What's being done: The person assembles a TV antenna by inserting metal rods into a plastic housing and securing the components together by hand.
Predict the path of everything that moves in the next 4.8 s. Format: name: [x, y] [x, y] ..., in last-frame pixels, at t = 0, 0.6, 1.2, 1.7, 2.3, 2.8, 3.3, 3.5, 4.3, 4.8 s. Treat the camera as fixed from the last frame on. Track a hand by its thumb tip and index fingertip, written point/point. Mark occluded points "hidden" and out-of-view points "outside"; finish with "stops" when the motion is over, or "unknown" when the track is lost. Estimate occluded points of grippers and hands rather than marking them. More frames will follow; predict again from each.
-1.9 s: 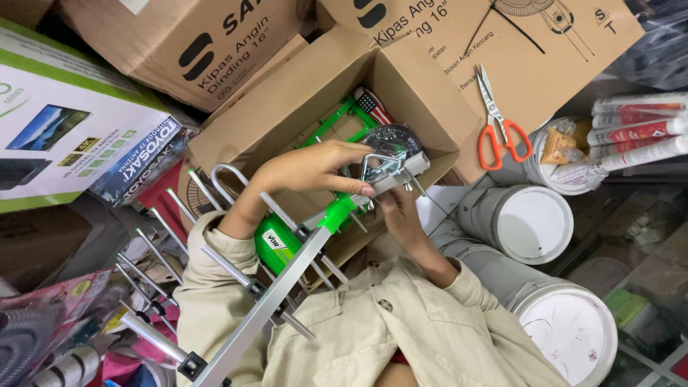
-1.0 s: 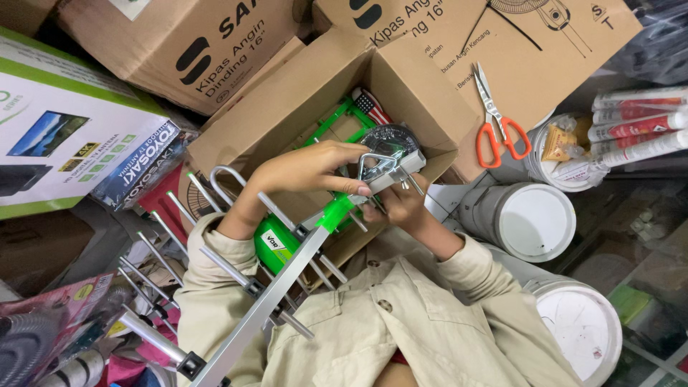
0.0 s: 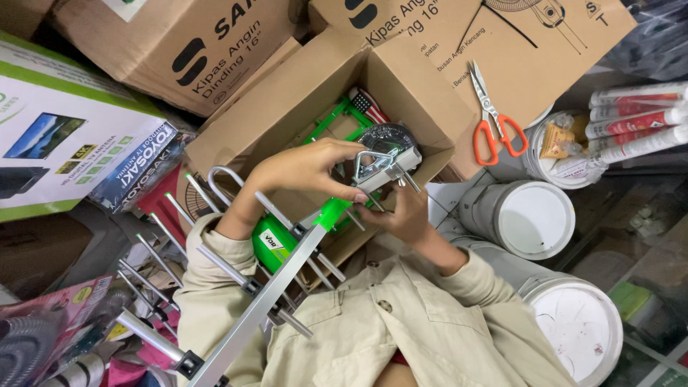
right hand: [357, 203]/[382, 172] [355, 198]/[369, 170] [354, 199]/[365, 173] [381, 185]/[358, 205] [357, 202]/[369, 178] [360, 200]/[367, 173] [358, 197]/[369, 172] [358, 198]/[369, 171] [372, 212]/[381, 187] [381, 185]/[361, 206]

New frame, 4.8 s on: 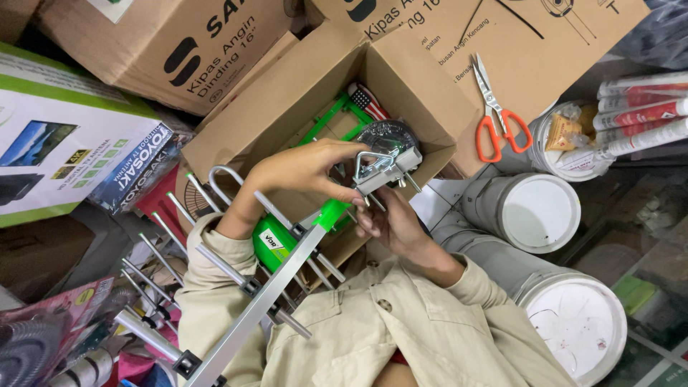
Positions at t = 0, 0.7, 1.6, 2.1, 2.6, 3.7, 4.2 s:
right hand: [382, 181]/[361, 202] [380, 185]/[361, 204] [390, 182]/[415, 160] [395, 170]/[408, 161] [417, 162]/[392, 183] [416, 161]/[389, 175] [414, 171]/[415, 190]

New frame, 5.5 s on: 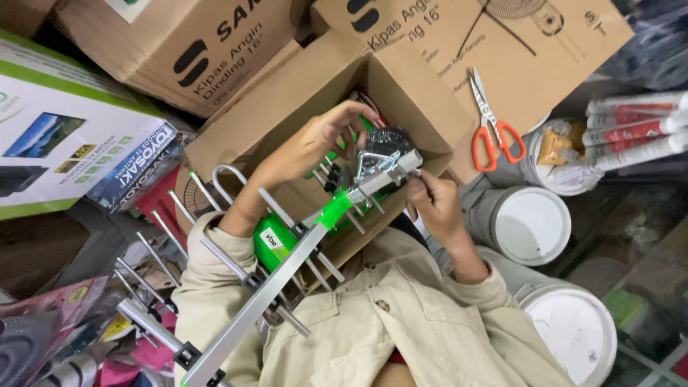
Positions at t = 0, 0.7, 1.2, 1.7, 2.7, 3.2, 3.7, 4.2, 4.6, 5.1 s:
silver and green TV antenna: [302, 253] [302, 253] [297, 259] [285, 257] [237, 219] [187, 183] [214, 240] [217, 249] [219, 252] [233, 249]
left hand: [325, 132]/[375, 120] [329, 135]/[372, 126] [328, 119]/[348, 104] [171, 150]/[215, 141] [170, 251]/[177, 230] [41, 186]/[80, 170] [165, 238]/[175, 207] [170, 274]/[179, 232] [182, 287]/[188, 249] [208, 272]/[210, 244]
right hand: [416, 179]/[413, 195] [413, 182]/[413, 197] [410, 182]/[404, 193] [396, 172]/[398, 191] [397, 146]/[396, 171] [411, 112]/[407, 140] [435, 129]/[414, 141] [392, 197]/[384, 189] [380, 197]/[383, 191] [384, 208]/[365, 195]

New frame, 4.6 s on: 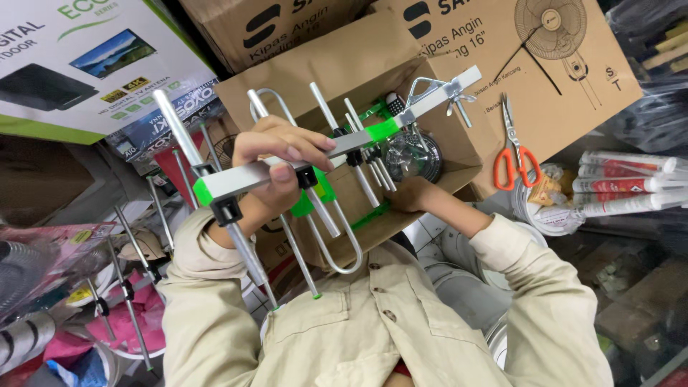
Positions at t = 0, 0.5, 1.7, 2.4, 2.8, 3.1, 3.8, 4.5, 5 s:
silver and green TV antenna: [320, 152] [326, 157] [359, 172] [354, 173] [355, 179] [352, 178] [349, 175] [354, 178] [356, 172]
long green plastic strip: [370, 217] [373, 218] [486, 147] [439, 166] [457, 204] [469, 241] [473, 259] [446, 279] [408, 277]
left hand: [285, 172]/[288, 147] [302, 170]/[302, 152] [358, 179]/[336, 190] [349, 192]/[332, 190] [338, 213]/[326, 195] [339, 213]/[326, 193] [338, 203]/[318, 191] [349, 200]/[332, 194] [368, 176]/[355, 181]
right hand: [391, 203]/[393, 200] [395, 210]/[379, 197] [452, 176]/[455, 157] [436, 184]/[434, 166] [430, 204]/[424, 195] [433, 221]/[438, 212] [438, 230]/[448, 224] [419, 242]/[433, 240] [395, 245]/[410, 243]

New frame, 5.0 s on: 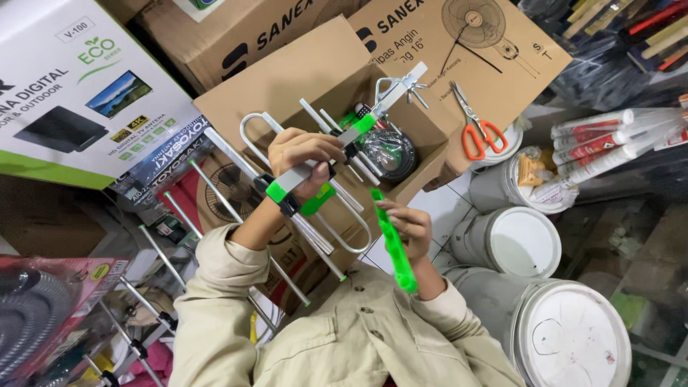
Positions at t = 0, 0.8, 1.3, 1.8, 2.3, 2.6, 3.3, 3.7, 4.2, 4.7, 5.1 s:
silver and green TV antenna: [325, 157] [366, 154] [367, 156] stops
long green plastic strip: [393, 242] [421, 241] [418, 241] [413, 239] [405, 238] [412, 236] [400, 233] [399, 232] stops
left hand: [334, 157]/[326, 166] [373, 167]/[360, 162] [373, 164]/[360, 163] [374, 164]/[361, 161] [375, 165]/[361, 159] [375, 164]/[361, 160] [378, 163]/[365, 170] [377, 164]/[363, 167] [377, 165]/[363, 162] [377, 165]/[362, 161] [381, 163]/[366, 167]
right hand: [383, 224]/[395, 217] [411, 218]/[424, 220] [409, 221]/[421, 218] [402, 221]/[418, 216] [395, 222]/[411, 219] [399, 214]/[416, 213] [393, 214]/[410, 212] [395, 213]/[408, 211] [394, 210]/[411, 208] stops

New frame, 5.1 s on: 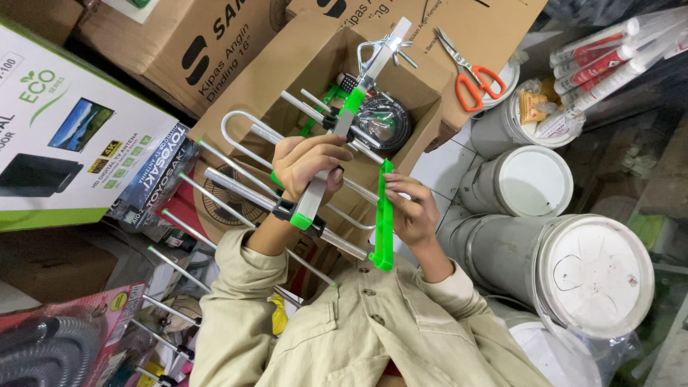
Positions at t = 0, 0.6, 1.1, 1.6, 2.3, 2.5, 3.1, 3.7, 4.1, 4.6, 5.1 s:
left hand: [344, 157]/[330, 164] [345, 156]/[334, 166] [344, 156]/[333, 168] [286, 278]/[332, 184] [298, 254]/[340, 191] [293, 235]/[337, 188] [278, 222]/[349, 185] [294, 223]/[356, 192] [299, 225]/[357, 194] [295, 226]/[352, 198] [296, 221]/[350, 197]
right hand: [378, 197]/[389, 192] [379, 203]/[390, 193] [376, 251]/[387, 248] [377, 257]/[384, 253] [373, 249]/[381, 248] [372, 250]/[380, 249] [377, 249]/[385, 247] [374, 246]/[385, 244] [378, 247]/[385, 245] [378, 232]/[386, 224] [379, 214]/[389, 204]

